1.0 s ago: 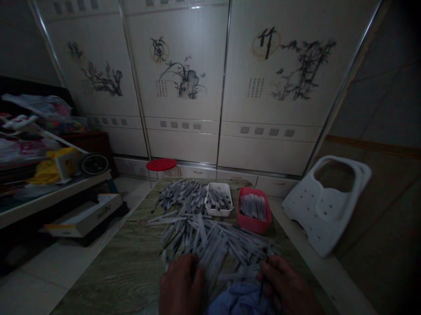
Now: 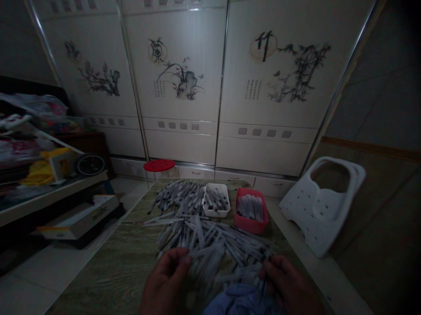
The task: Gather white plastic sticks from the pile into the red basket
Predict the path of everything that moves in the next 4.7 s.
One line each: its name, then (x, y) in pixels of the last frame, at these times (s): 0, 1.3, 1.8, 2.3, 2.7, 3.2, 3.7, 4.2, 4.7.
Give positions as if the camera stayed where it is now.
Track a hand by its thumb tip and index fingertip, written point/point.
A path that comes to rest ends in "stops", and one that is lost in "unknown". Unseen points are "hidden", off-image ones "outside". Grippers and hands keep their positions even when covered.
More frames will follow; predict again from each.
thin dark pen refill: (265, 280) (274, 272) (255, 284) hidden hidden hidden hidden hidden hidden
translucent white plastic stick: (179, 264) hidden hidden (239, 307) (224, 303) (218, 301) (219, 299) (215, 299) (214, 296)
translucent white plastic stick: (234, 277) (234, 277) (234, 277) (234, 277) (234, 277) (239, 277) (219, 262) (217, 260) (230, 267)
right hand: (262, 261)/(262, 274) (271, 261)/(271, 267) (251, 277)/(254, 288) (258, 276)/(252, 282) (267, 271)/(260, 271) (264, 283)/(257, 286) (247, 278)/(233, 271) (247, 266)/(237, 263) (252, 269)/(243, 266)

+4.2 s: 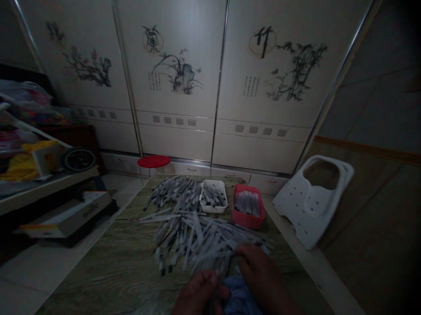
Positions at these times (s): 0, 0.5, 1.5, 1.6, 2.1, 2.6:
translucent white plastic stick: (217, 255) (229, 261) stops
right hand: (245, 260)/(235, 257) (250, 262)/(241, 260) (243, 268)/(243, 273) (243, 267)/(243, 272) (244, 263)/(245, 268) (247, 267)/(240, 264)

